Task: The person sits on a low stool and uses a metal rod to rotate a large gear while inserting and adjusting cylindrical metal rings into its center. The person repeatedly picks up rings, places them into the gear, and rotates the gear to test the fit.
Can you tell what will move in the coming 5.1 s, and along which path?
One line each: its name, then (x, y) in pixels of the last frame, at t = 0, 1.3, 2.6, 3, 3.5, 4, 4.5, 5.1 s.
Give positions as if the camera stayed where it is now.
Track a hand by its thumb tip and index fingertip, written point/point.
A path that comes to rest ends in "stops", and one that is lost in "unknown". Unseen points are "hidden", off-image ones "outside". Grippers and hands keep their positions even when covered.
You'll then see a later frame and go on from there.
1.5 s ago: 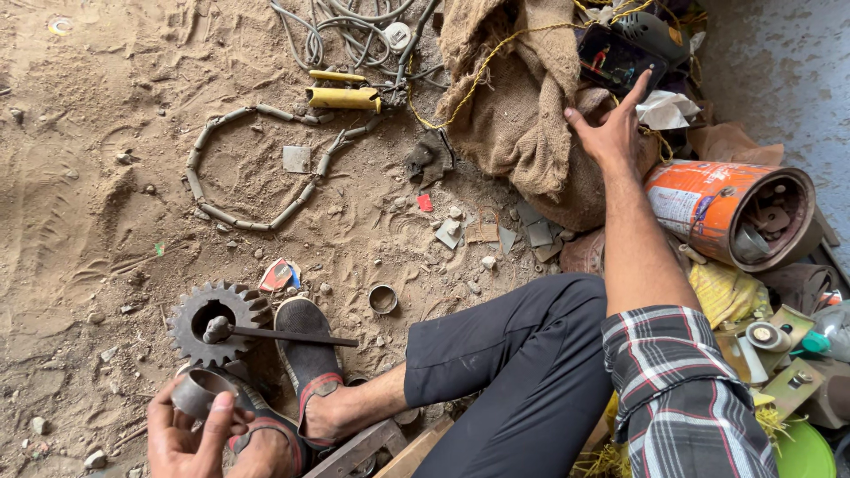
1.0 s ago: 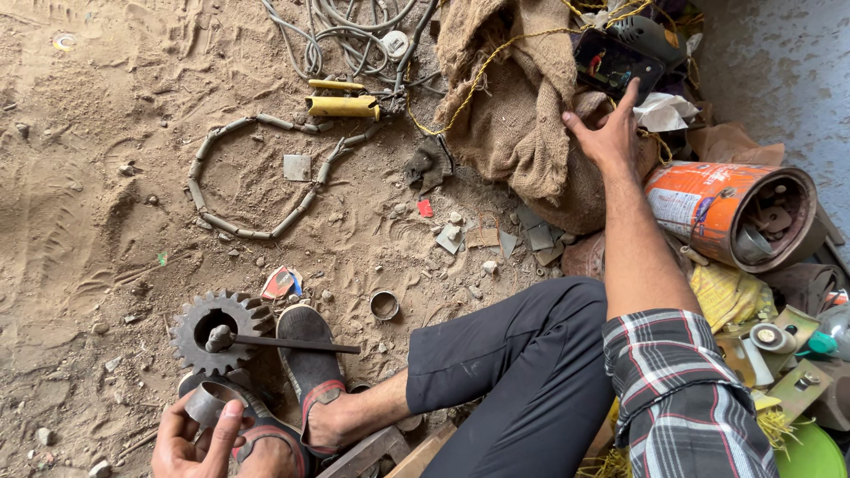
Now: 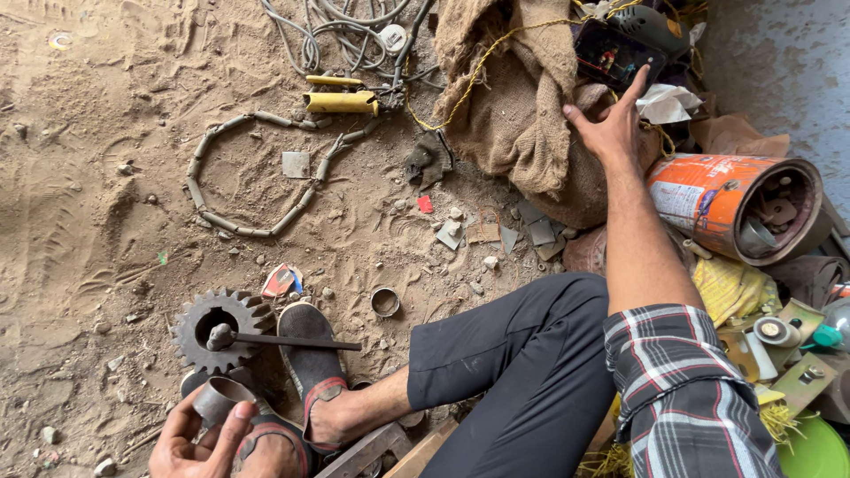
right hand: (569, 114)/(653, 68) (567, 112)/(652, 69) (565, 121)/(642, 77) (566, 122)/(642, 75) (565, 123)/(642, 79) (564, 126)/(639, 83) stops

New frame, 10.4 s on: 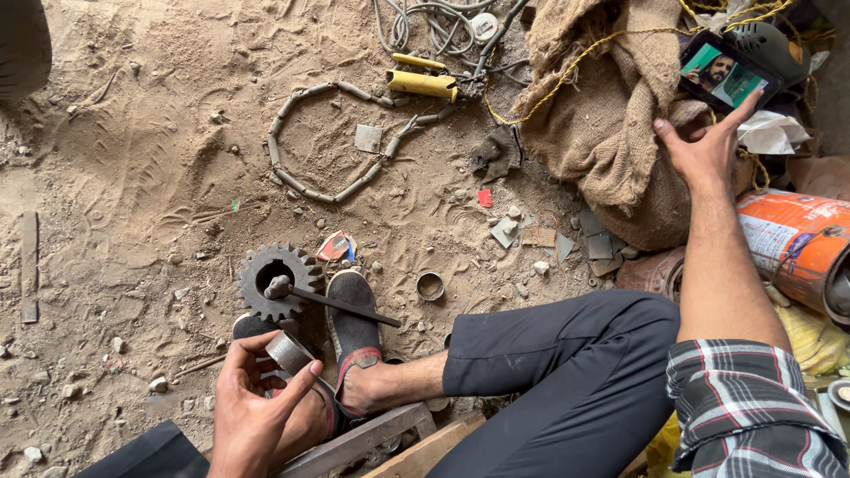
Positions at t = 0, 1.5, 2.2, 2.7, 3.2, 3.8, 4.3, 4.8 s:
right hand: (663, 134)/(766, 97) (659, 132)/(749, 99) (661, 133)/(762, 94) (662, 132)/(764, 93) (662, 126)/(768, 80) (660, 123)/(723, 63) (662, 124)/(732, 62) (661, 122)/(736, 63)

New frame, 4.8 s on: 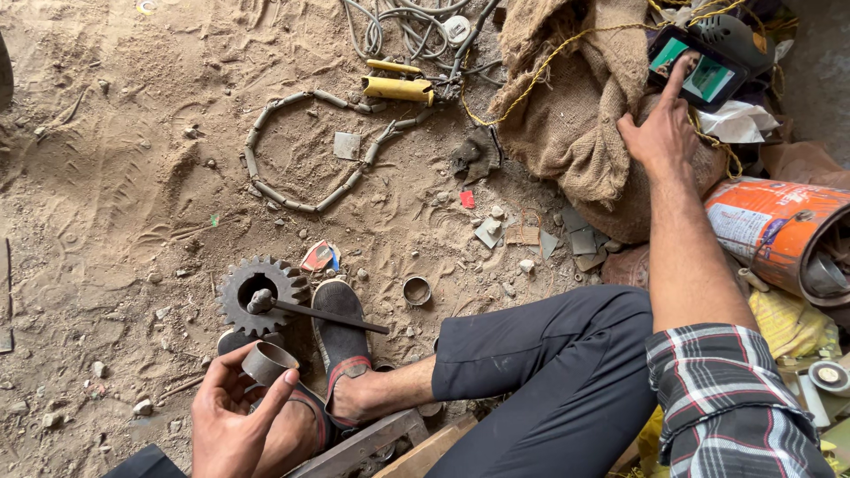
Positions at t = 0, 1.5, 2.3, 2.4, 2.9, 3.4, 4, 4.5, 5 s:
short metal ring: (270, 365) (269, 360) (227, 326) (233, 330) (242, 323) (249, 336) (254, 340) stops
left hand: (291, 378)/(263, 349) (292, 374)/(263, 344) (252, 340)/(230, 314) (260, 335)/(234, 315) (264, 334)/(233, 312) (272, 353)/(238, 318) (271, 359)/(246, 324) stops
right hand: (628, 120)/(694, 60) (634, 113)/(694, 54) (332, 360)/(326, 305) (343, 364)/(329, 313) (342, 341)/(348, 326) (324, 339)/(339, 334) stops

